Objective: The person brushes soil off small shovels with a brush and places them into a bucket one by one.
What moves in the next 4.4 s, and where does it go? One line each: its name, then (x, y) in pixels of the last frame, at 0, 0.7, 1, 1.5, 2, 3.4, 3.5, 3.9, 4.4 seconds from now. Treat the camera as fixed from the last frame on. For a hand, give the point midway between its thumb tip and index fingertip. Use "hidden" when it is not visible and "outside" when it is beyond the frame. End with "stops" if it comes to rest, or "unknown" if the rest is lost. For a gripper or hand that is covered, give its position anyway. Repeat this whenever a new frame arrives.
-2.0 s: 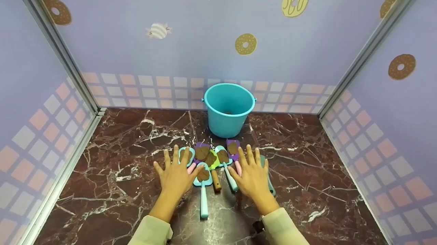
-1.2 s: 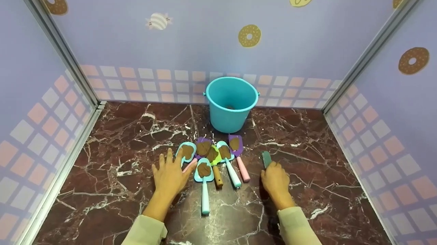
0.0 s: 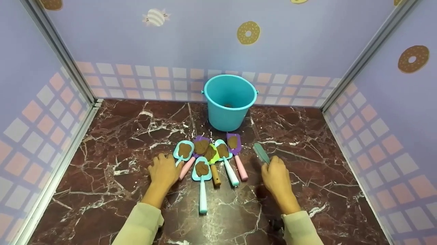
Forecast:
green scrub brush: (263, 155) (254, 153) (253, 153) (234, 146) (215, 151) (219, 153) (221, 152) (227, 144) (220, 157)
light blue toy shovel: (180, 159) (180, 157) (175, 154) (189, 150) (210, 147) (209, 158) (209, 158) (207, 158) (203, 157)
left hand: (174, 156) (173, 153) (170, 151) (187, 153) (201, 155) (201, 162) (201, 163) (200, 163) (197, 161)
right hand: (266, 160) (258, 158) (257, 158) (240, 153) (222, 156) (227, 160) (228, 159) (231, 153) (227, 161)

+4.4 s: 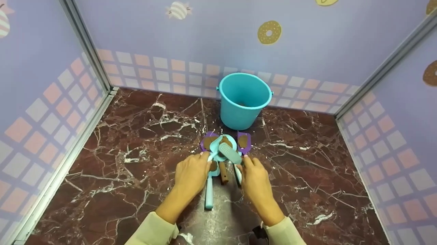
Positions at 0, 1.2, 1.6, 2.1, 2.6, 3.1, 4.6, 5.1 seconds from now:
green scrub brush: (232, 154) (242, 150) (232, 159) (238, 151) (233, 154) (241, 146) (236, 151) (232, 153)
right hand: (237, 159) (247, 158) (238, 161) (243, 157) (239, 158) (245, 154) (242, 158) (239, 160)

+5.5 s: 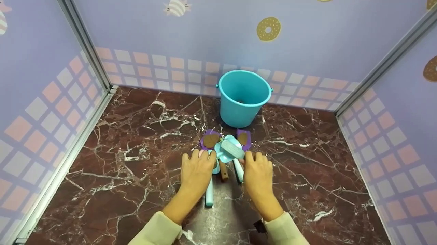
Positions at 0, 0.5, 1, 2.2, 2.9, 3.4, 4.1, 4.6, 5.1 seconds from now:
green scrub brush: (234, 150) (235, 149) (239, 147) (222, 157) (229, 153) (234, 148) (229, 150) (227, 154) (235, 148)
light blue toy shovel: (221, 154) (222, 154) (221, 155) (217, 163) (216, 163) (218, 163) stops
left hand: (210, 154) (215, 155) (210, 154) (215, 160) (214, 164) (215, 165) (217, 164) (217, 163) (217, 167)
right hand: (241, 156) (241, 155) (245, 153) (230, 161) (236, 159) (240, 155) (236, 157) (235, 159) (241, 156)

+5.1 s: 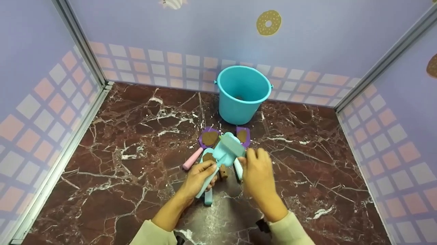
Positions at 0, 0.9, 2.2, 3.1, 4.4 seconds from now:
green scrub brush: (235, 146) (254, 147) (241, 169) (244, 165) (240, 135)
light blue toy shovel: (218, 163) (216, 144) (244, 94) hidden (228, 90)
purple shovel with pink handle: (202, 148) (202, 148) (202, 148) (202, 148) (206, 134)
left hand: (216, 166) (214, 145) (234, 88) (235, 90) (198, 136)
right hand: (240, 154) (258, 157) (246, 176) (249, 171) (244, 142)

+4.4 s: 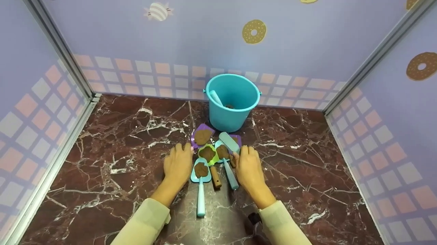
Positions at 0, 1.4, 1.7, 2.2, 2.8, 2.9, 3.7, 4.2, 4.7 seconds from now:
green scrub brush: (231, 144) (219, 144) (223, 141) (219, 145) (229, 137) (224, 140) (235, 135) (229, 143) (230, 141)
purple shovel with pink handle: (196, 144) (220, 136) (218, 141) (220, 137) (218, 143) (218, 145) (219, 146) stops
left hand: (189, 146) (203, 147) (203, 148) (203, 148) (207, 144) (207, 144) (207, 146) stops
right hand: (235, 150) (225, 150) (229, 149) (225, 153) (233, 145) (230, 148) (238, 142) (232, 149) (235, 147)

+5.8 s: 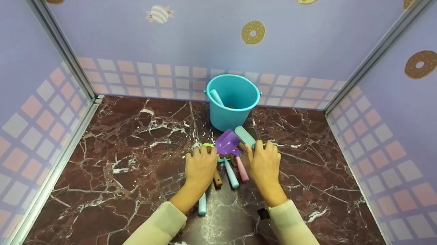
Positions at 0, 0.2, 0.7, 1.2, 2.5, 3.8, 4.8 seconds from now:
green scrub brush: (247, 138) (245, 139) (233, 146) (232, 144) (231, 147) (241, 137) (256, 140)
purple shovel with pink handle: (221, 147) (217, 146) (221, 153) (223, 157) (221, 157) (222, 162) (220, 141)
left hand: (212, 149) (211, 149) (217, 155) (219, 159) (218, 159) (218, 164) (218, 143)
right hand: (250, 144) (249, 146) (237, 151) (236, 149) (235, 152) (244, 145) (259, 149)

